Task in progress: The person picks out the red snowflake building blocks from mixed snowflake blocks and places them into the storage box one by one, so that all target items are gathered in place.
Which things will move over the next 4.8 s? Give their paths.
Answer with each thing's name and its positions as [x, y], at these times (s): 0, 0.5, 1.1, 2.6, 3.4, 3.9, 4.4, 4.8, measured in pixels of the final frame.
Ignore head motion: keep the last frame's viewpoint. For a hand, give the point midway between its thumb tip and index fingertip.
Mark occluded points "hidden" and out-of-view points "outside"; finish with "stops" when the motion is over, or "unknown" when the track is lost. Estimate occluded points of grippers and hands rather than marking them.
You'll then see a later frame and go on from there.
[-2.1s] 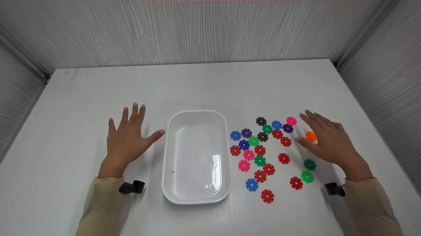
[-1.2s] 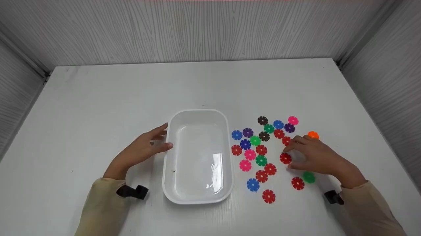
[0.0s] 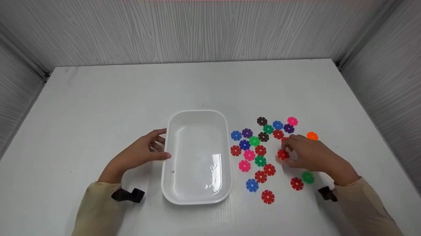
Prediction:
red snowflake block: [283, 155] [262, 146] [225, 148] [204, 168] stops
right hand: [283, 155] [262, 147] [225, 149] [245, 144] [260, 151] [259, 153] [261, 152] [260, 149]

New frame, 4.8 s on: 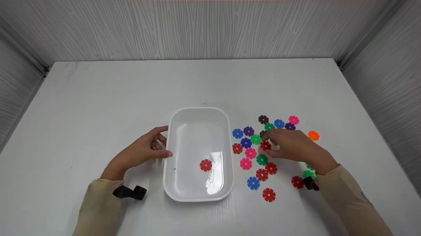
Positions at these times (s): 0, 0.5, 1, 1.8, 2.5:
red snowflake block: [265, 146] [251, 150] [232, 156] [218, 171] [216, 184]
right hand: [261, 147] [250, 150] [231, 156] [214, 170] [237, 147]

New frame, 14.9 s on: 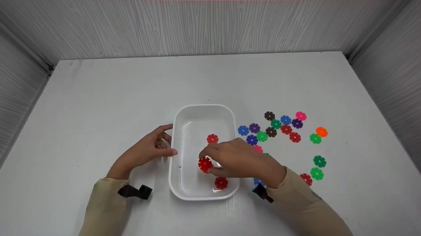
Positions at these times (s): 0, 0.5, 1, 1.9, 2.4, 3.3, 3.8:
red snowflake block: [205, 164] [197, 176] stops
red snowflake block: [275, 193] [275, 193] [275, 193] [275, 193] [275, 192] [268, 176] [253, 158]
right hand: [203, 163] [194, 169] [215, 161] [270, 183] [272, 189] [268, 177] [253, 158]

